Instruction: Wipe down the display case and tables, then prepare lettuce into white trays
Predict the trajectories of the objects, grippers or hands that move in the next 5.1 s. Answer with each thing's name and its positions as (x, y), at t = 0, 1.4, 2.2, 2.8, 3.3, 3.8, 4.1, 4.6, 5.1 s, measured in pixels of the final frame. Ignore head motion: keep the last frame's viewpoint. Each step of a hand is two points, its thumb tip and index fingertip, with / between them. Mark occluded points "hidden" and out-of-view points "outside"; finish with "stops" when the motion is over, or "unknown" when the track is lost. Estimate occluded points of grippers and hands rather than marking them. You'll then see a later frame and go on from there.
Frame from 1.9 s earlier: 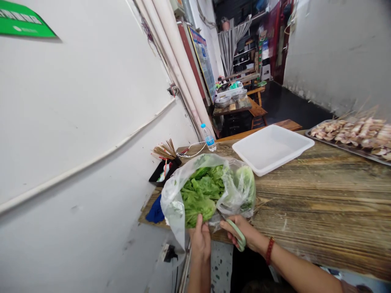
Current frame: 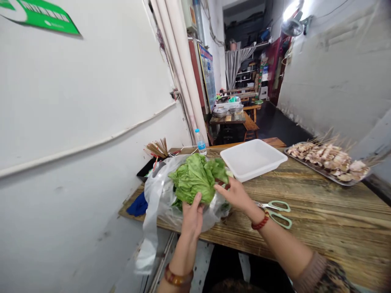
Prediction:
head of lettuce: (193, 179) hidden (180, 177) (183, 176) (186, 173) (191, 176) (197, 175) (196, 171) (201, 157)
white plastic tray: (254, 159) (281, 175) (282, 179) stops
small lettuce leaf: hidden hidden hidden (267, 160) (277, 174) stops

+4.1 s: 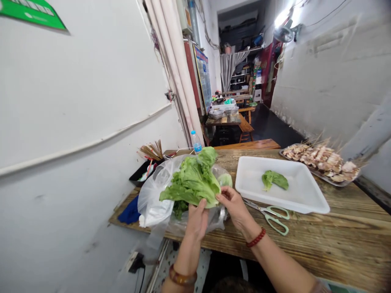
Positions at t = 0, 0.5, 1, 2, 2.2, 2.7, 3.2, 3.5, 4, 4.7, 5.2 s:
head of lettuce: (194, 181) (193, 177) (198, 162) (291, 156) (301, 159) (296, 162) (298, 169) (302, 171) (346, 165) (294, 168) (286, 168)
lettuce leaf: hidden hidden hidden hidden hidden hidden (268, 165) (261, 167) (266, 165) (260, 168) (260, 168)
left hand: (204, 199)/(198, 188) (207, 192)/(198, 181) (212, 171)/(208, 166) (272, 158)/(263, 152) (270, 163)/(262, 158) (283, 176)/(275, 177) (272, 180)/(267, 181) (270, 179)/(267, 178) (268, 171)/(263, 171) (275, 184)/(271, 181) (274, 185)/(270, 185)
right hand: (215, 194)/(217, 192) (219, 188)/(219, 191) (251, 170)/(245, 175) (296, 168)/(283, 165) (306, 168)/(291, 164) (301, 175)/(289, 170) (297, 181)/(286, 176) (304, 180)/(290, 176) (330, 176)/(323, 170) (281, 181)/(290, 175) (283, 182)/(292, 176)

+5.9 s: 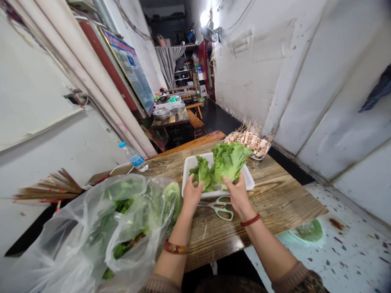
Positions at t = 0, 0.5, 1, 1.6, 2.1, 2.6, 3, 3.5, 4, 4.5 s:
head of lettuce: (229, 162) (199, 165) (207, 167) (233, 156) (193, 172) (181, 181) (175, 183) (181, 183) (174, 190) (167, 194)
lettuce leaf: hidden hidden hidden hidden hidden (213, 166) (217, 164) (219, 173) stops
left hand: (207, 181)/(201, 176) (201, 183)/(201, 178) (203, 184)/(201, 182) (205, 178)/(202, 179) (203, 186)/(196, 177) (192, 188)/(189, 181) (183, 195)/(179, 186) (191, 198)/(187, 186) (186, 201)/(177, 190) (177, 200)/(175, 190)
right hand: (224, 176)/(232, 167) (212, 186)/(218, 172) (217, 182)/(215, 177) (235, 174)/(233, 169) (210, 188)/(209, 181) (211, 183)/(210, 188) (222, 171)/(225, 163) (203, 189)/(202, 189) (198, 195)/(197, 191) (201, 187)/(200, 189)

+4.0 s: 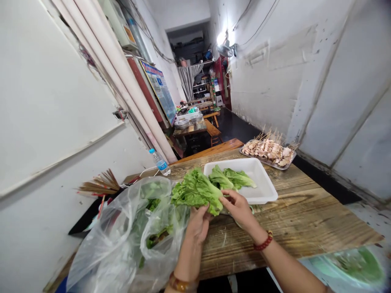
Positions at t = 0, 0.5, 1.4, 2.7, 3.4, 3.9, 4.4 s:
head of lettuce: (197, 191) (191, 194) (196, 187) (204, 183) (209, 184) (211, 184) (237, 174)
lettuce leaf: hidden (227, 177) (245, 173) stops
left hand: (209, 202)/(200, 191) (200, 201)/(197, 192) (203, 198)/(199, 190) (211, 203)/(205, 197) (215, 207)/(209, 202) (214, 203)/(208, 199) (224, 192)/(222, 188)
right hand: (220, 197)/(218, 194) (223, 190)/(222, 192) (212, 213)/(210, 200) (214, 210)/(219, 190) (221, 201)/(223, 190) (221, 202)/(227, 189) (243, 188)/(236, 183)

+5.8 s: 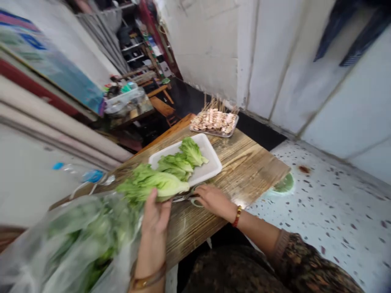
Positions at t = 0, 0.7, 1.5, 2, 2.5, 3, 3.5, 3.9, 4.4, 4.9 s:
head of lettuce: (152, 185) (94, 261) hidden outside outside outside outside outside outside outside
green-handled scissors: (192, 197) (195, 228) outside outside outside outside outside outside outside outside
clear plastic bag of lettuce: (76, 244) (76, 244) (90, 272) (104, 257) stops
left hand: (156, 186)/(156, 182) (99, 275)/(103, 252) outside outside outside outside outside outside outside outside
right hand: (196, 200)/(192, 197) (195, 232)/(194, 219) outside outside outside outside outside outside outside outside

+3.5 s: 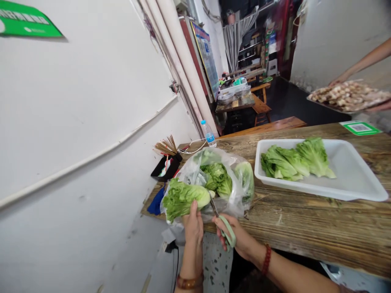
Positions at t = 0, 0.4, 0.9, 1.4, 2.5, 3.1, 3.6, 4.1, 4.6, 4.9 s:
head of lettuce: (185, 199) (187, 200) (187, 196) (182, 195) (187, 191) (181, 188) (184, 188) (208, 174) (214, 175) (210, 180)
green-handled scissors: (222, 224) (222, 218) (224, 217) (239, 229) (287, 210) stops
clear plastic bag of lettuce: (212, 184) (212, 184) (212, 184) (212, 184) (206, 189) (214, 186) stops
left hand: (194, 200)/(188, 194) (194, 201)/(191, 196) (196, 199)/(190, 193) (185, 196)/(183, 191) (198, 194)/(191, 187) (191, 190)/(184, 184) (192, 193)/(188, 184) (204, 189)/(200, 184) (208, 191)/(208, 187) (204, 194)/(204, 193)
right hand: (214, 218)/(214, 226) (216, 210)/(213, 218) (216, 211)/(217, 220) (235, 238)/(227, 224) (209, 189)/(202, 188) (237, 188)/(231, 180) (201, 196)/(197, 185) (216, 190)/(217, 178) (223, 191)/(224, 177) (223, 189)/(221, 182)

